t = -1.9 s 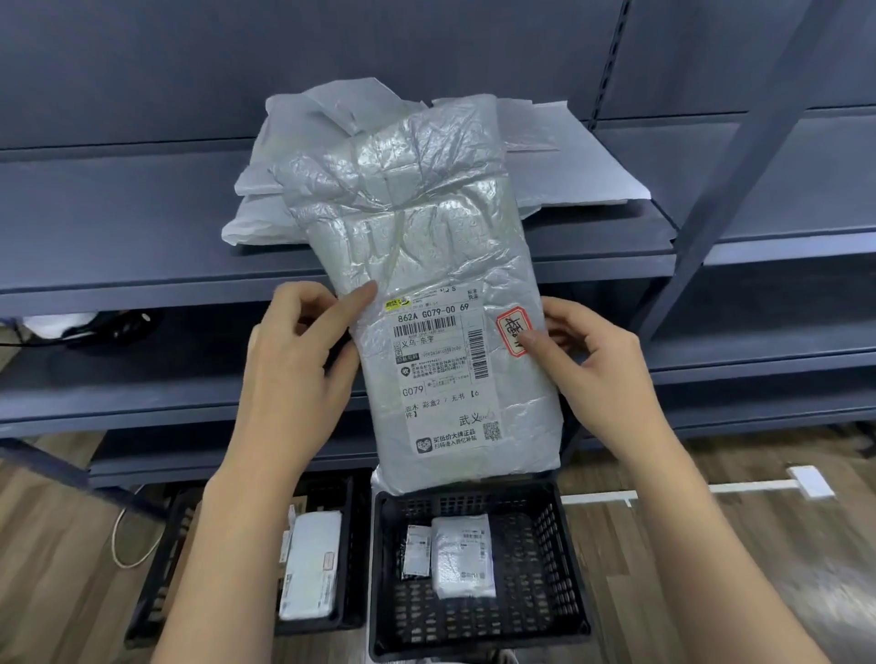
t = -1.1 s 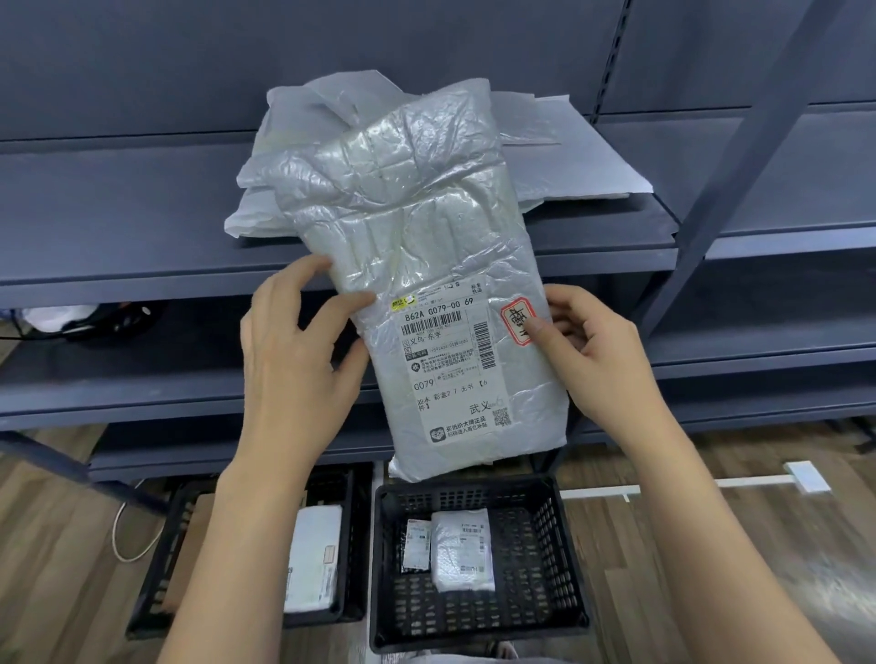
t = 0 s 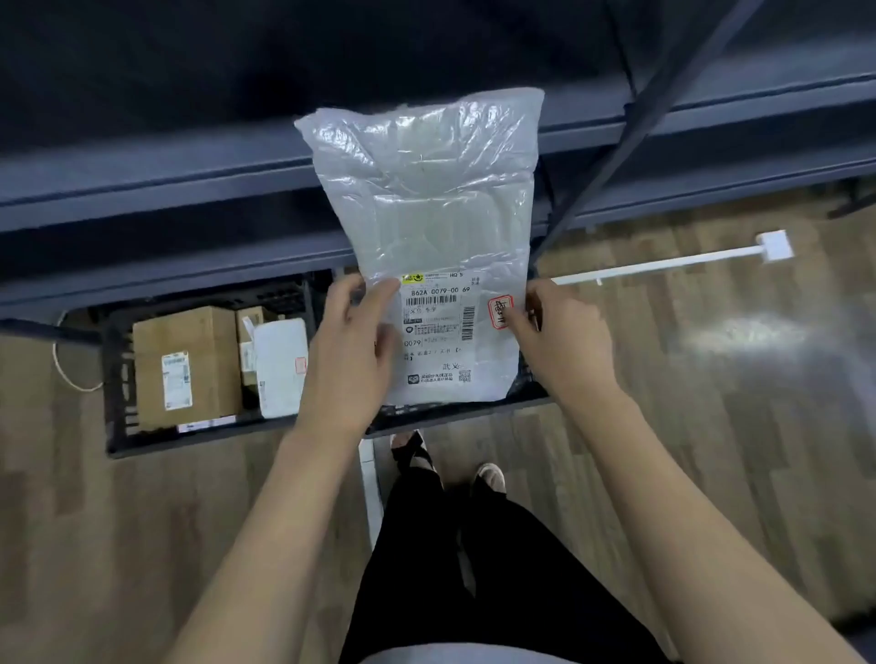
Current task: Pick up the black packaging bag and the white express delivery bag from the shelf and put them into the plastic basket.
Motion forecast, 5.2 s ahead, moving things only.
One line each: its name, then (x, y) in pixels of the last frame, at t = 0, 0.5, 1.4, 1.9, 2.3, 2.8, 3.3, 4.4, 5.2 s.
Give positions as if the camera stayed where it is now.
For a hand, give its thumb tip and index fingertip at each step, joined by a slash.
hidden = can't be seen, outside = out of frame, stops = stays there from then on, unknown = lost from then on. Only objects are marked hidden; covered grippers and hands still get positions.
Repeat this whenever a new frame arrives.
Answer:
long white delivery bag with red sticker: (441, 249) (451, 334) (483, 344) (480, 344) (484, 347) (485, 350) (483, 349) (491, 356) (491, 356)
left hand: (382, 328)/(392, 280) (416, 369)/(422, 336) (473, 367)/(474, 340) (475, 357)/(470, 319) (477, 356)/(474, 319) (478, 364)/(472, 320) (480, 365)/(468, 320) (456, 375)/(445, 339) (436, 316)/(392, 265)
right hand: (508, 298)/(524, 306) (486, 336)/(494, 337) (505, 349)/(509, 336) (500, 358)/(493, 318) (500, 365)/(495, 324) (508, 373)/(497, 333) (506, 368)/(498, 336) (512, 375)/(503, 340) (521, 315)/(509, 271)

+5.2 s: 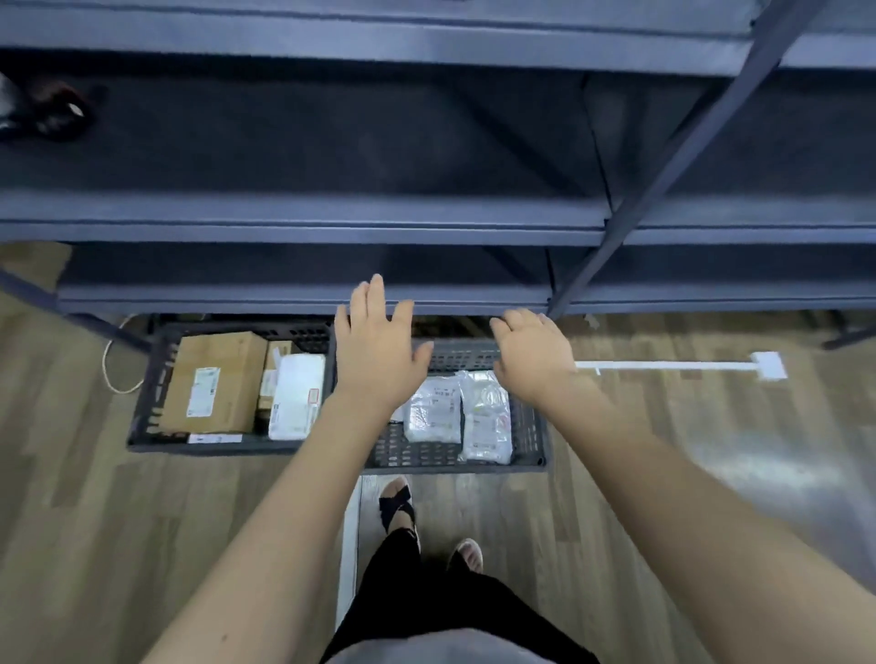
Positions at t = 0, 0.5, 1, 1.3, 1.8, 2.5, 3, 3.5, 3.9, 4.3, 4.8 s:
small white delivery bag with blue sticker: hidden outside outside outside outside outside outside (498, 17) (513, 58) (550, 11) (522, 93)
left hand: (429, 335)/(405, 297) (387, 245)/(365, 190) (432, 22)/outside outside outside outside outside (375, 64)/outside (417, 96)/outside (553, 104)/outside (384, 45)/outside
right hand: (496, 353)/(493, 321) (459, 272)/(467, 230) (520, 70)/(534, 18) outside outside outside (553, 2)/outside (536, 97)/outside (620, 112)/outside (594, 71)/outside (614, 87)/outside

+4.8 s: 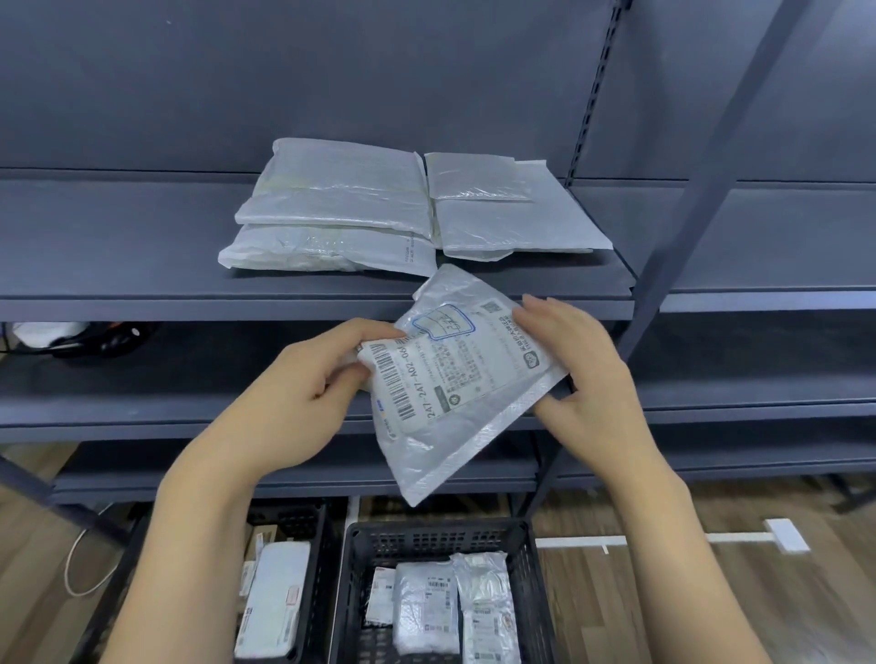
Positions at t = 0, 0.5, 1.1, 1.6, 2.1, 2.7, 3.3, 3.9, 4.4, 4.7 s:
small white delivery bag with blue sticker: (456, 379) (430, 375) (433, 324) (429, 361) (404, 359) (409, 515) (407, 639) (391, 645) (386, 650) (385, 651)
left hand: (364, 363)/(415, 343) (338, 354)/(397, 334) (393, 344)/(377, 311) (348, 343)/(394, 314) (380, 346)/(358, 287) (411, 511)/(402, 465) (404, 630)/(393, 600) outside/(389, 609) outside/(379, 609) outside/(373, 613)
right hand: (517, 370)/(516, 305) (509, 405)/(493, 313) (488, 377)/(500, 311) (502, 378)/(525, 289) (470, 400)/(454, 338) (462, 572)/(448, 517) outside/(443, 644) outside/(416, 655) (400, 660)/(401, 619) (403, 662)/(397, 618)

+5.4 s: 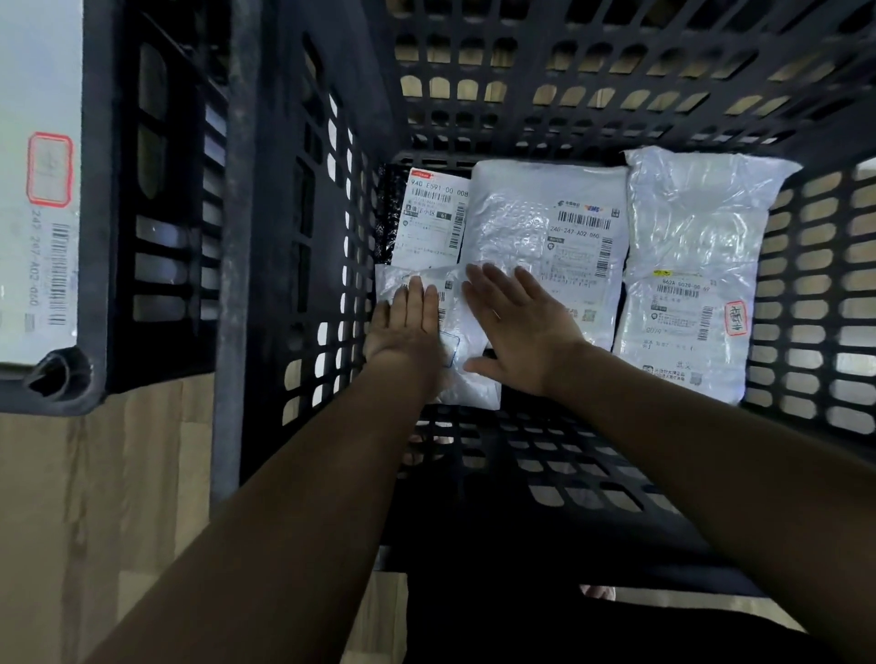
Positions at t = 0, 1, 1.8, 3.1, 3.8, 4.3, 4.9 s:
left hand: (447, 363)/(425, 277) (433, 403)/(418, 332) unknown
right hand: (460, 351)/(464, 268) (472, 377)/(447, 319) unknown

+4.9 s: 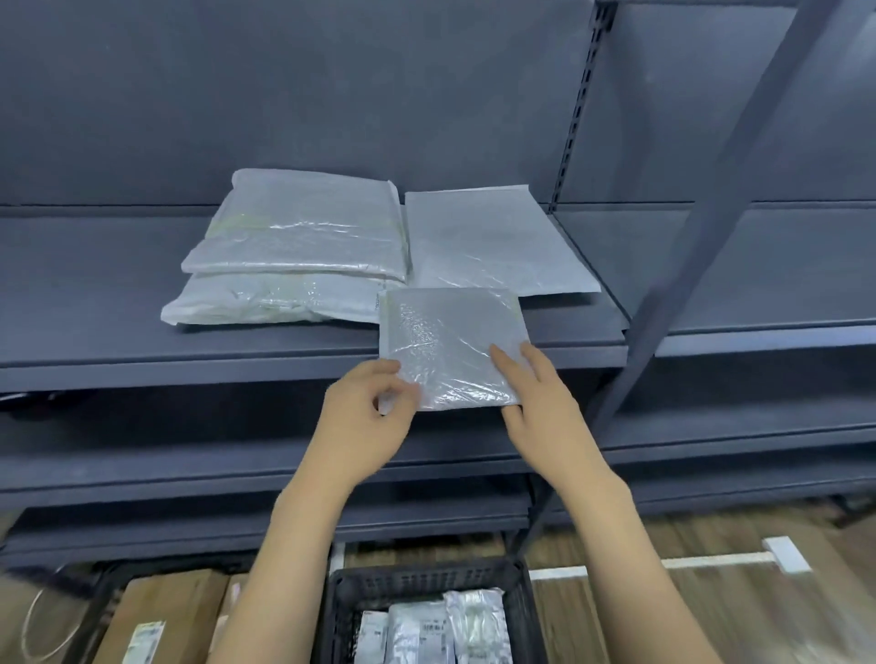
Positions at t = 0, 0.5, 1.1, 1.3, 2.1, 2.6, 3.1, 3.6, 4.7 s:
flat square white bubble mailer: (454, 346) (409, 405) (399, 440) (391, 451) (412, 449) (395, 429) (415, 438) (407, 410) (389, 399)
left hand: (412, 387)/(420, 400) (381, 437)/(375, 408) (313, 444)/(315, 455) (338, 439)/(318, 433) (371, 464)/(379, 395) (309, 436)/(336, 440) (313, 448)/(300, 364) (351, 450)/(336, 407) (347, 486)/(327, 391)
right hand: (513, 398)/(491, 340) (493, 469)/(453, 406) (496, 446)/(489, 392) (488, 459)/(462, 393) (494, 442)/(477, 449) (481, 465)/(486, 393) (536, 452)/(515, 417) (510, 449)/(510, 397) (435, 490)/(477, 408)

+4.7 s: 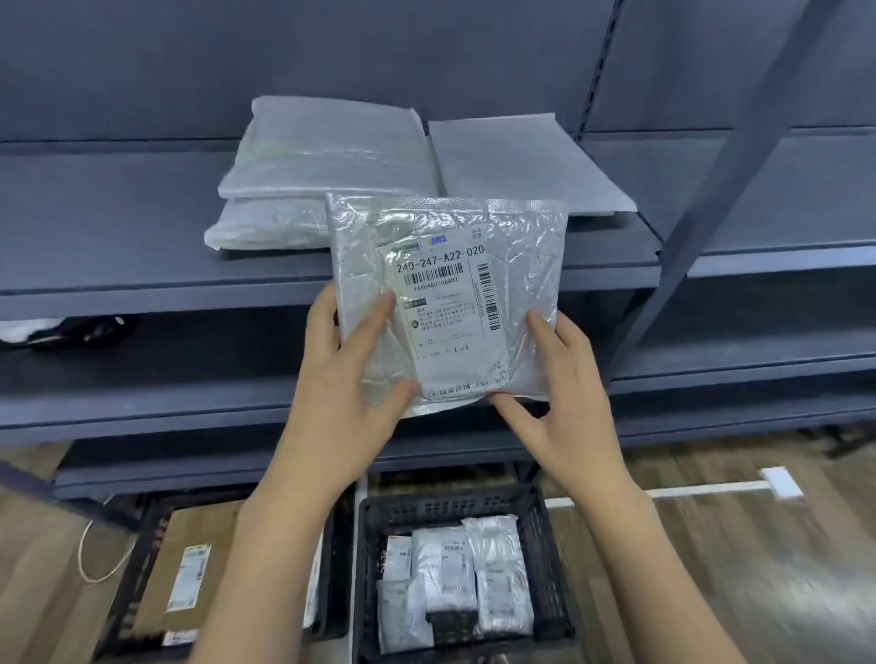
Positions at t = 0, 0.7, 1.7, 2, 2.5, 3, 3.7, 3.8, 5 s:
flat square white bubble mailer: (448, 301) (457, 587) (490, 561) (489, 544) (487, 543) (490, 546) (491, 547) (491, 547) (510, 560)
left hand: (414, 381)/(395, 288) (432, 627)/(427, 564) (478, 592)/(473, 548) (478, 571)/(474, 531) (479, 571)/(478, 528) (480, 567)/(485, 541) (482, 577)/(484, 554) (480, 577)/(484, 553) (459, 501)/(440, 464)
right hand: (490, 388)/(533, 307) (493, 646)/(499, 580) (511, 591)/(513, 557) (508, 569)/(511, 540) (499, 569)/(493, 525) (507, 582)/(499, 542) (511, 584)/(506, 553) (511, 584)/(507, 552) (528, 492)/(534, 451)

